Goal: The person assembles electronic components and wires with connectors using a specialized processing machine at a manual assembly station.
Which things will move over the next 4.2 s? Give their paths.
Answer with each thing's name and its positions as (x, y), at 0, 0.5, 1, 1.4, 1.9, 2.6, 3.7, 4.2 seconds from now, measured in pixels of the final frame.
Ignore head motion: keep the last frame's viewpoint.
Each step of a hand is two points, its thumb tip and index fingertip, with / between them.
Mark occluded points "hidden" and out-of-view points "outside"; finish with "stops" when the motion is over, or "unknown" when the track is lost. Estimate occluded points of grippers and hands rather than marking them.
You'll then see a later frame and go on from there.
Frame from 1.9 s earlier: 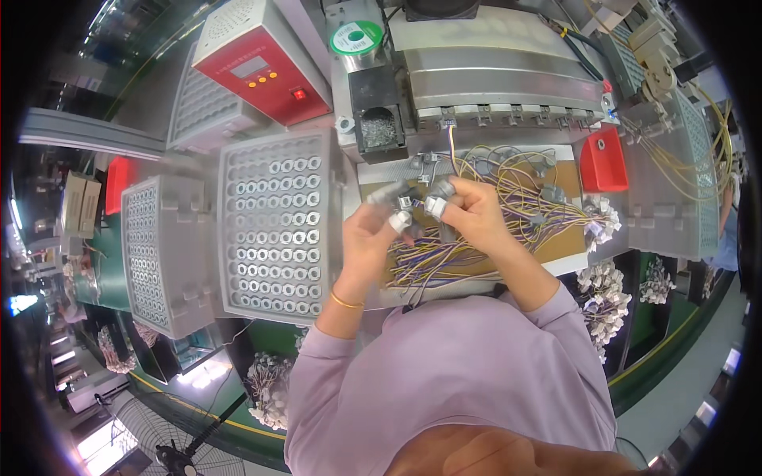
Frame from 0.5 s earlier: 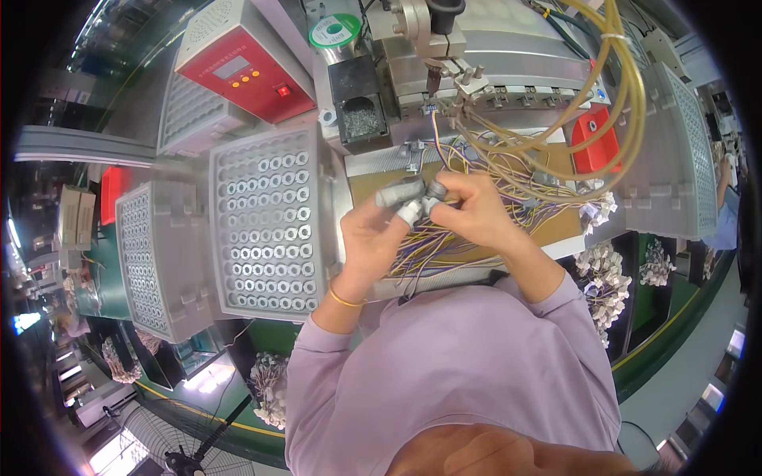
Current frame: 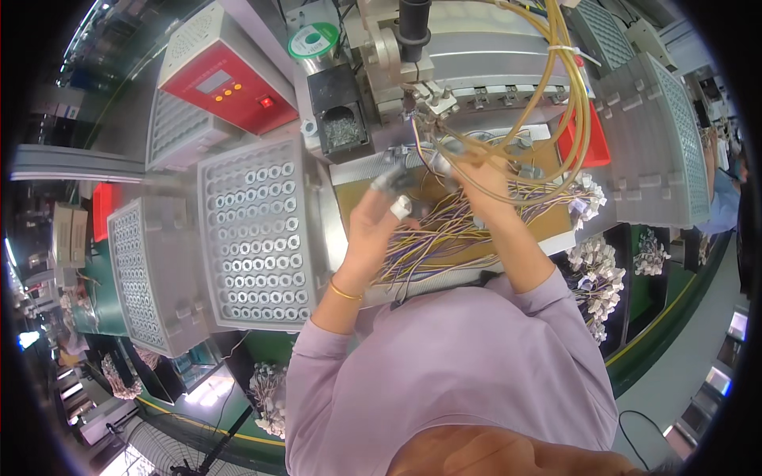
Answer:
small round metal motor: (433, 156) (466, 120) (451, 114) hidden hidden (448, 107) stops
small round metal motor: hidden hidden hidden hidden hidden (391, 203) (439, 184) (493, 120)
yellow and purple wire lead: (495, 184) (470, 171) (452, 169) hidden hidden (457, 152) stops
yellow and purple wire lead: hidden hidden (422, 223) (421, 215) (479, 207) (477, 214) (509, 203) (490, 170)
left hand: (402, 204)/(402, 175) (343, 212)/(343, 193) (356, 229)/(357, 209) (361, 228)/(355, 207) (253, 182)/(238, 182) (394, 216)/(388, 185) (427, 210)/(429, 175) (434, 230)/(432, 217)
right hand: (443, 162)/(441, 161) (475, 124)/(476, 132) (470, 111)/(463, 113) (424, 202)/(418, 188) (430, 209)/(430, 207) (417, 202)/(419, 201) (450, 190)/(442, 175) (495, 123)/(505, 137)

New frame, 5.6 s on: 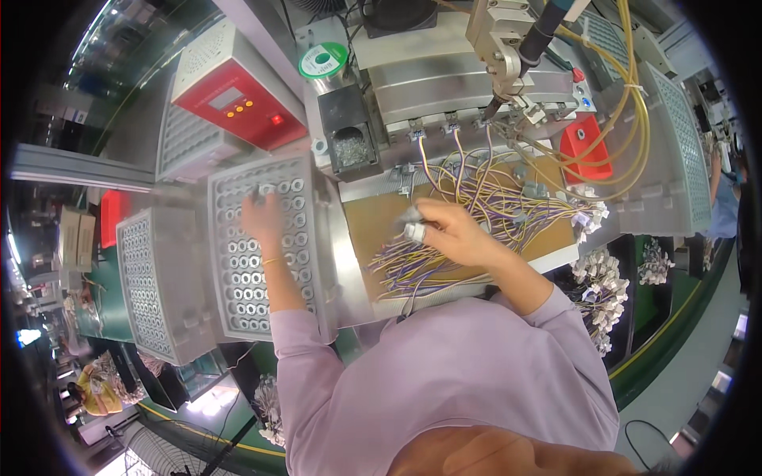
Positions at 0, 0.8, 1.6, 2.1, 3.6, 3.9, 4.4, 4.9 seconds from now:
small round metal motor: (257, 194) (410, 229) (403, 221) (417, 226) (470, 222) (521, 132) (515, 123) (516, 117)
yellow and purple wire lead: (476, 228) (482, 236) (484, 207) (478, 215) (528, 236) (526, 193) (498, 174) (516, 158)
yellow and purple wire lead: hidden hidden hidden hidden hidden hidden (476, 241) (459, 231)
left hand: (271, 195)/(255, 191) (410, 241)/(406, 209) (404, 228)/(407, 211) (410, 233)/(411, 216) (454, 222)/(463, 199) (467, 240)/(466, 220) (459, 251)/(456, 235) (386, 244)/(390, 230)
right hand: (411, 234)/(402, 222) (430, 229)/(432, 224) (485, 197)/(489, 193) (575, 109)/(577, 95) (472, 216)/(467, 209) (522, 137)/(521, 138) (521, 125)/(518, 125) (434, 236)/(423, 216)

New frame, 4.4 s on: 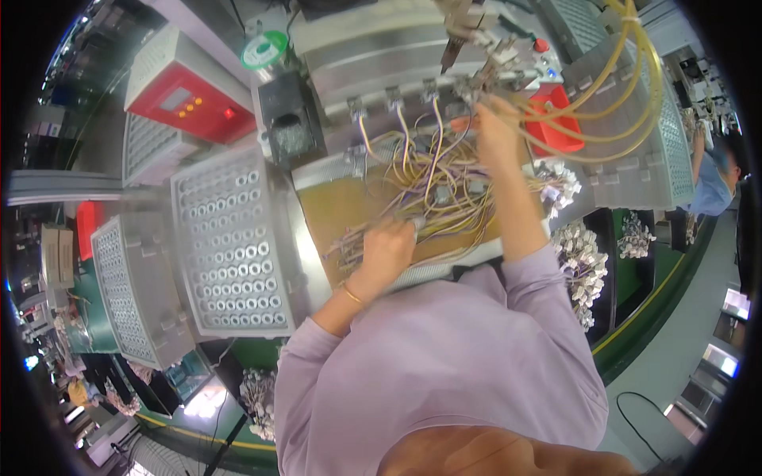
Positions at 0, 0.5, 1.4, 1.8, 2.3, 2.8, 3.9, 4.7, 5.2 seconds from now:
small round metal motor: hidden hidden (295, 195) (366, 206) (380, 210) (498, 124) hidden hidden hidden
small round metal motor: hidden hidden hidden hidden hidden hidden hidden (351, 204) (377, 213)
yellow and purple wire lead: (452, 149) (468, 130) stops
yellow and purple wire lead: (435, 220) (412, 212) (444, 203) (451, 210) (456, 215) (486, 174) hidden hidden hidden
yellow and purple wire lead: hidden hidden hidden hidden hidden hidden (400, 220) (444, 202) (456, 210)
left hand: (417, 232)/(413, 216) (338, 230)/(341, 215) (293, 197)/(285, 178) (372, 216)/(364, 184) (376, 211)/(376, 191) (382, 208)/(375, 183) (311, 222)/(309, 198) (349, 213)/(345, 184) (376, 222)/(371, 193)
right hand: (477, 97)/(474, 97) (385, 219)/(372, 198) (389, 198)/(388, 194) (391, 204)/(393, 202) (399, 213)/(393, 211) (496, 123)/(492, 113) (359, 229)/(347, 212) (383, 199)/(388, 197) (401, 212)/(405, 208)

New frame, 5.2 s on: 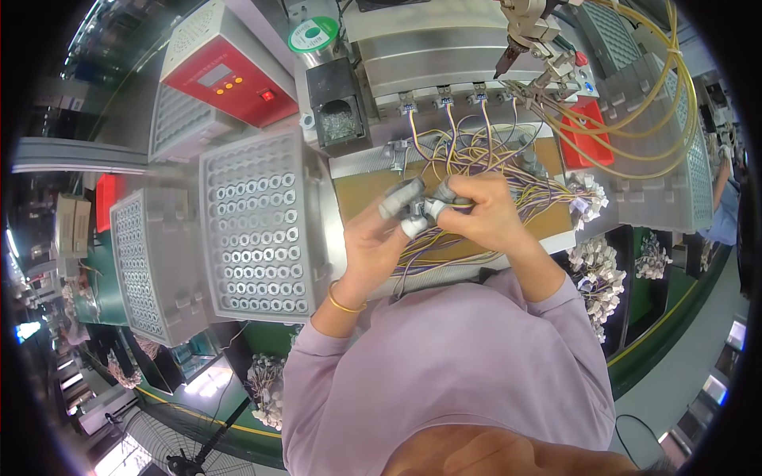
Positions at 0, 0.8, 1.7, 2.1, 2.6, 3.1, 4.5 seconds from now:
small round metal motor: (419, 209) (427, 203) (559, 104) hidden hidden hidden hidden
yellow and purple wire lead: (494, 214) (497, 219) (547, 155) (533, 155) stops
yellow and purple wire lead: hidden hidden (455, 198) (427, 186) (432, 182) (453, 196) (471, 209)
left hand: (418, 218)/(415, 189) (418, 204)/(424, 185) (396, 214)/(401, 203) (352, 203)/(355, 186) (359, 194)/(360, 185) (366, 211)/(371, 188) (385, 207)/(379, 177)
right hand: (443, 211)/(447, 208) (441, 206)/(442, 206) (568, 110)/(561, 119) (596, 108)/(598, 109) (586, 100)/(585, 92) (442, 207)/(436, 179) (408, 194)/(406, 192)

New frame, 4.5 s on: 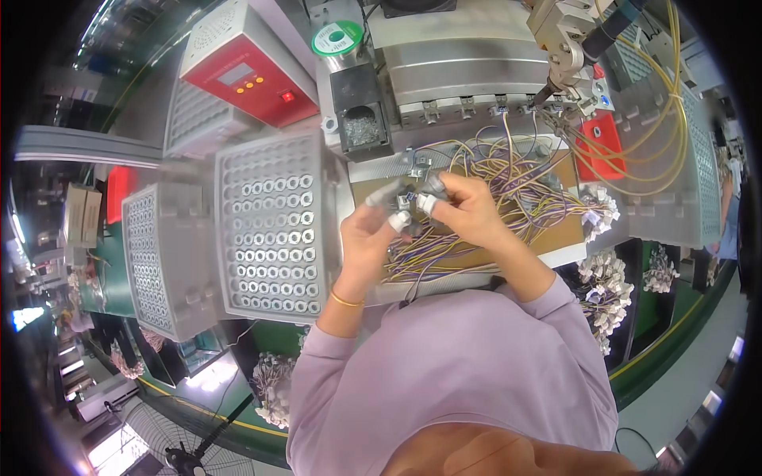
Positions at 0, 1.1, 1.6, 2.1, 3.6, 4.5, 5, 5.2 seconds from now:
small round metal motor: (406, 202) (415, 203) (439, 131) (434, 120) stops
small round metal motor: hidden hidden hidden hidden hidden (309, 184) (418, 211) (430, 214)
yellow and purple wire lead: (488, 219) (485, 227) (470, 187) (449, 183) (443, 157) stops
yellow and purple wire lead: hidden hidden hidden (437, 225) (445, 244) (482, 218) (496, 227) (495, 229)
left hand: (405, 214)/(399, 184) (400, 200)/(409, 182) (392, 205)/(388, 185) (394, 226)/(405, 213) (372, 241)/(373, 220) (316, 189)/(311, 175) (420, 225)/(412, 189) (419, 219)/(416, 191)
right hand: (427, 202)/(426, 200) (428, 211)/(431, 208) (452, 138)/(453, 141) (449, 120)/(441, 124) (411, 242)/(404, 232) (427, 204)/(430, 202) (439, 211)/(443, 208) (441, 216)/(448, 210)

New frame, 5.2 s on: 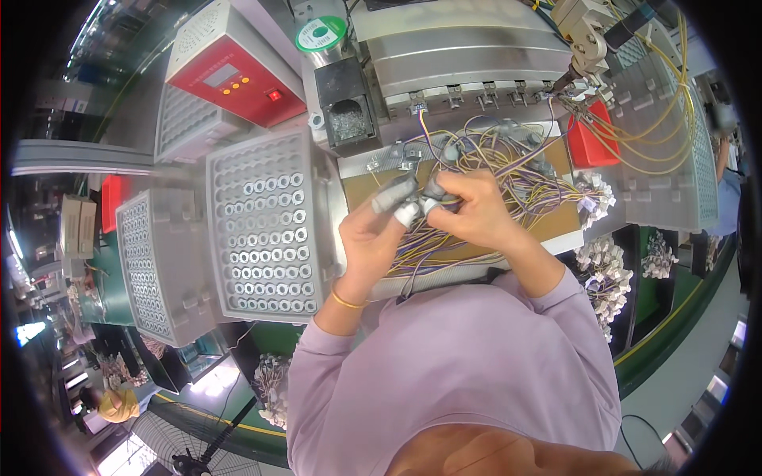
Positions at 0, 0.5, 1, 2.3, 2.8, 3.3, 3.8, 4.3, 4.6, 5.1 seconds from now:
small round metal motor: (420, 203) (449, 148) (457, 102) stops
small round metal motor: hidden hidden hidden (366, 191) (410, 200) (424, 202) (435, 192) (497, 106) (492, 101) (494, 97)
yellow and purple wire lead: (488, 217) (509, 185) (463, 167) (469, 145) stops
yellow and purple wire lead: hidden hidden (453, 200) (477, 203) (492, 212) (497, 215) (507, 208) (501, 168) (504, 160) (503, 141)
yellow and purple wire lead: hidden hidden hidden hidden hidden hidden hidden (475, 207) (452, 212) (475, 217)
left hand: (411, 210)/(406, 182) (415, 191)/(422, 174) (416, 217)/(420, 204) (357, 192)/(351, 169) (413, 215)/(405, 179) (416, 217)/(411, 185) (425, 201)/(430, 172) (432, 213)/(435, 198) (390, 228)/(398, 213) (324, 188)/(318, 175)
right hand: (433, 206)/(439, 200) (452, 156)/(444, 150) (465, 109)/(458, 114) (422, 196)/(420, 192) (430, 199)/(435, 198) (437, 201)/(443, 197) (444, 192)/(444, 190) (505, 114)/(501, 116) (507, 108)/(499, 115) (426, 221)/(422, 211)

